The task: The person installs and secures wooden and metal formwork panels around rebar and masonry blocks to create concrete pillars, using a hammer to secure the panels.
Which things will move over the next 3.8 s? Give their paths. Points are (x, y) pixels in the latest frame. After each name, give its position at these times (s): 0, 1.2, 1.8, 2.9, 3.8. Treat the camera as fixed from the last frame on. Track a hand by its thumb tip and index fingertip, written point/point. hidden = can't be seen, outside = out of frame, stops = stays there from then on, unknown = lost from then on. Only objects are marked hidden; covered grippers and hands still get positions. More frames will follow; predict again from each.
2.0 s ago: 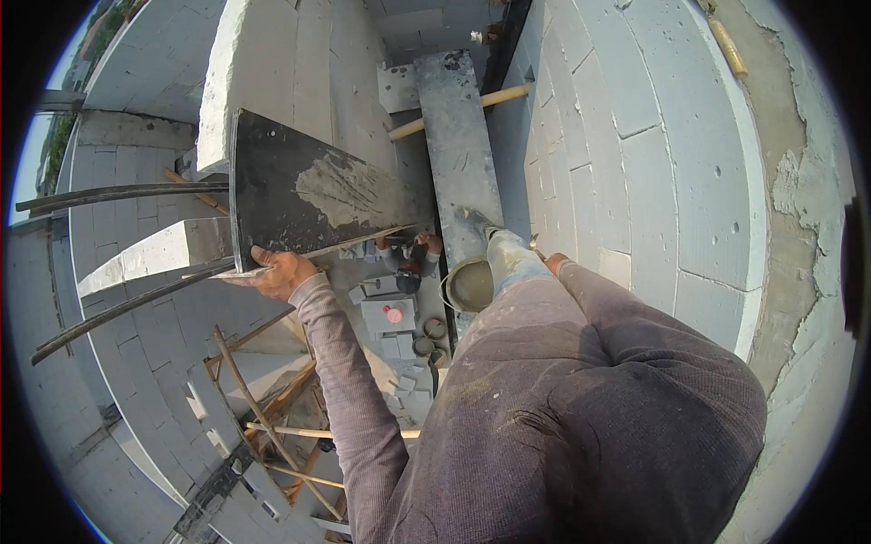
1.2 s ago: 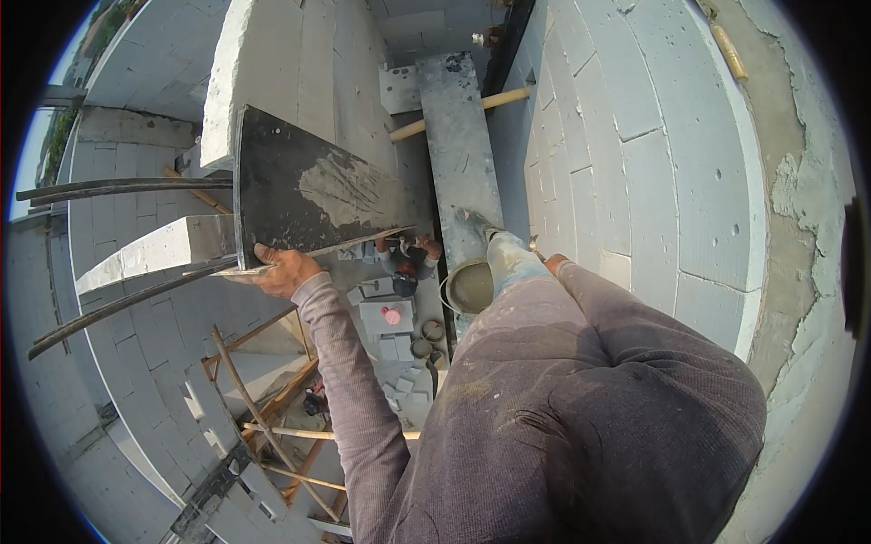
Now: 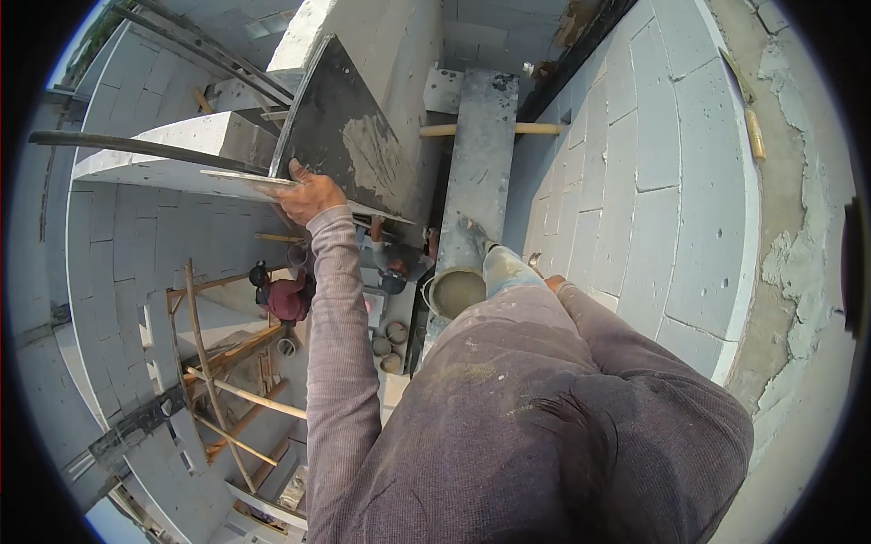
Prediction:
claw hammer: (536, 265) hidden hidden hidden (493, 195)
left hand: (291, 158)/(253, 191) (292, 156)/(256, 189) (294, 156)/(258, 186) (292, 156)/(250, 190) (466, 182)/(463, 181)

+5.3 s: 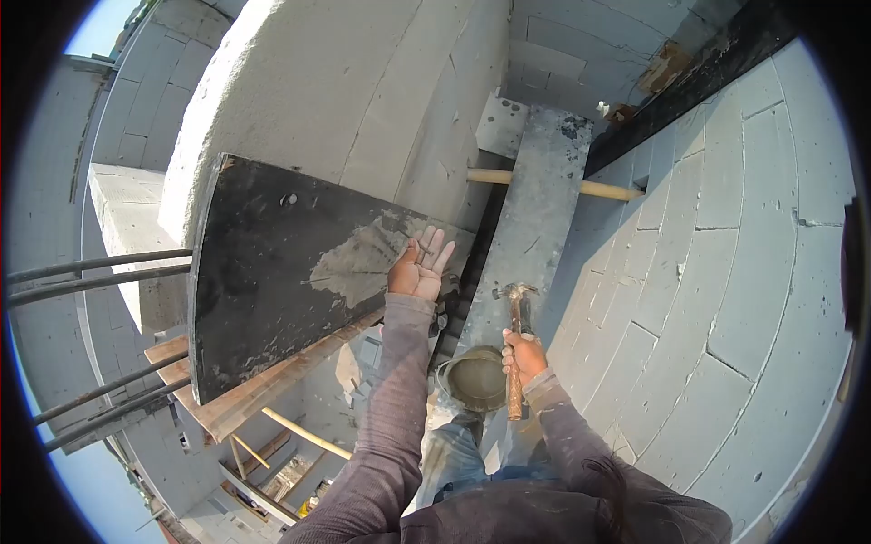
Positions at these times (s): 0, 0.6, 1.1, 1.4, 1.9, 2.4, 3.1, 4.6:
claw hammer: (516, 337) (514, 303) (487, 292) (463, 275) (472, 278) (500, 296) (494, 300) (489, 297)
steel nails: (426, 250) (419, 236) (410, 227) (410, 224) (414, 232) (420, 227) (412, 222) hidden
left hand: (411, 241)/(417, 234) (408, 231)/(410, 224) (400, 226)/(403, 213) (400, 225)/(403, 213) (410, 236)/(413, 224) (411, 225)/(415, 218) (406, 222)/(410, 208) (444, 308)/(395, 247)
right hand: (505, 332)/(510, 340) (503, 318)/(513, 328) (466, 326)/(476, 319) (459, 318)/(468, 305) (466, 316)/(475, 310) (469, 325)/(472, 326) (470, 324)/(471, 325) (483, 330)/(492, 333)

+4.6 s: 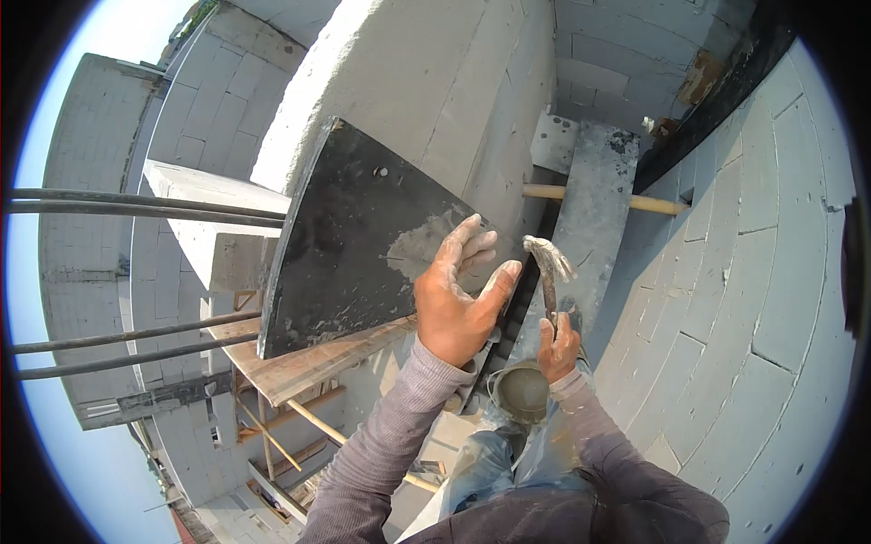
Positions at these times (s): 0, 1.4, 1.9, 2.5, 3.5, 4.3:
claw hammer: (550, 288) (571, 327) (564, 315) (516, 281) (551, 345) (528, 327)
left hand: (519, 271)/(474, 219) (359, 135)/(316, 113) (356, 142)/(326, 126) (356, 137)/(324, 115) (348, 126)/(320, 113) (343, 127)/(318, 113)
right hand: (543, 320)/(552, 325) (525, 335)/(523, 330) (527, 326)/(520, 322) (503, 311)/(509, 320) (515, 344)/(515, 330) (488, 314)/(496, 304)

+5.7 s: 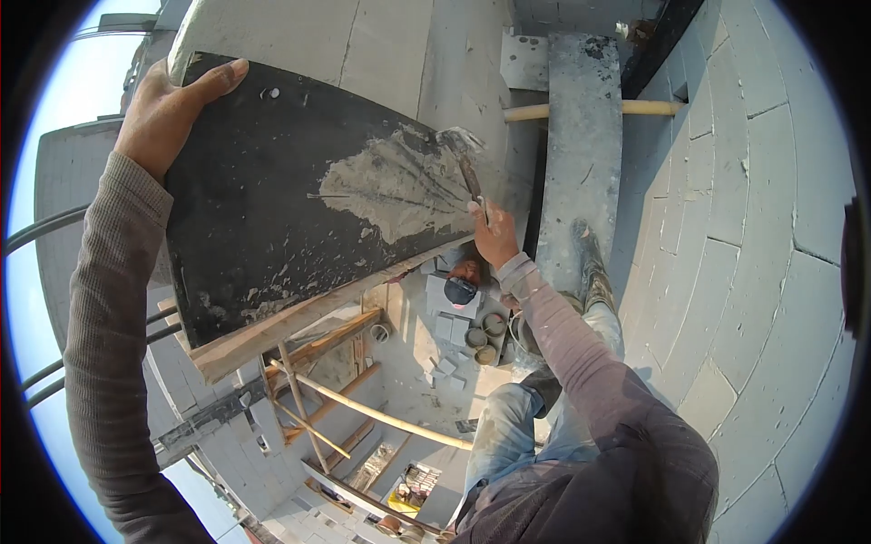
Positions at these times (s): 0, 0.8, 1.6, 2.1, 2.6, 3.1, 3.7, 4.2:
claw hammer: (471, 177) hidden outside outside outside outside (713, 314) (667, 275)
left hand: (231, 77)/(206, 73) (214, 76)/(138, 80) (193, 93)/(188, 87) (187, 91)/(188, 86) (203, 79)/(158, 81) (234, 449)/(238, 423) (374, 261)/(377, 233) (378, 256)/(374, 236)

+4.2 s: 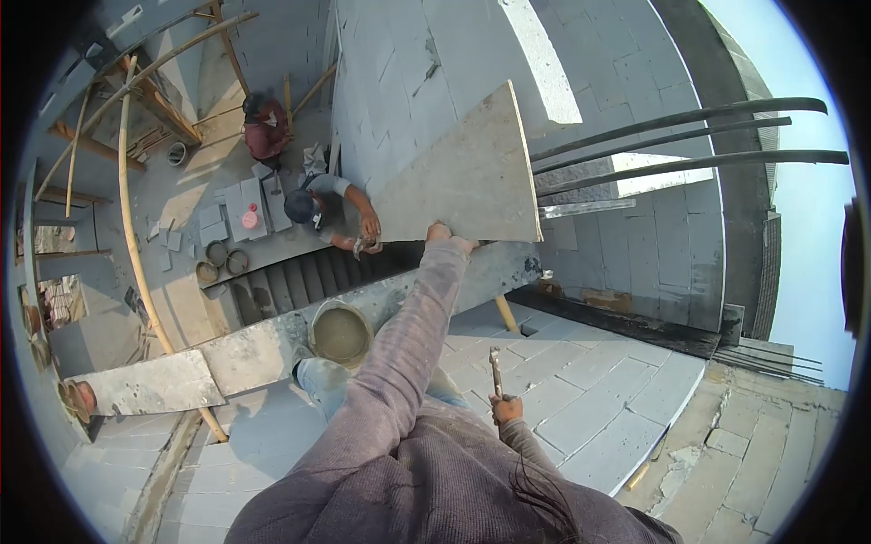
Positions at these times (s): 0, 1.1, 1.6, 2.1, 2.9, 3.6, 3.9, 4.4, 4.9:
claw hammer: (497, 378) (479, 394) (472, 385) (459, 386) (407, 349) (362, 314) (461, 294) (537, 262) (544, 273)
bucket of mortar: (340, 333) (340, 333) (340, 333) (340, 333) (340, 333) (364, 323) (433, 299) (513, 266) (525, 266)
left hand: (438, 218)/(448, 210) (439, 213)/(449, 205) (438, 207)/(451, 200) (441, 206)/(452, 221) (459, 221)/(458, 226) (452, 221)/(453, 222) (441, 224)/(449, 223) (428, 225)/(436, 225) (433, 223)/(436, 219)
right hand: (489, 395)/(493, 405) (473, 411)/(482, 418) (467, 401)/(474, 409) (452, 399)/(455, 408) (343, 307)/(341, 304) (372, 333)/(372, 333) (456, 310)/(454, 315) (525, 265)/(528, 274) (536, 276)/(544, 279)

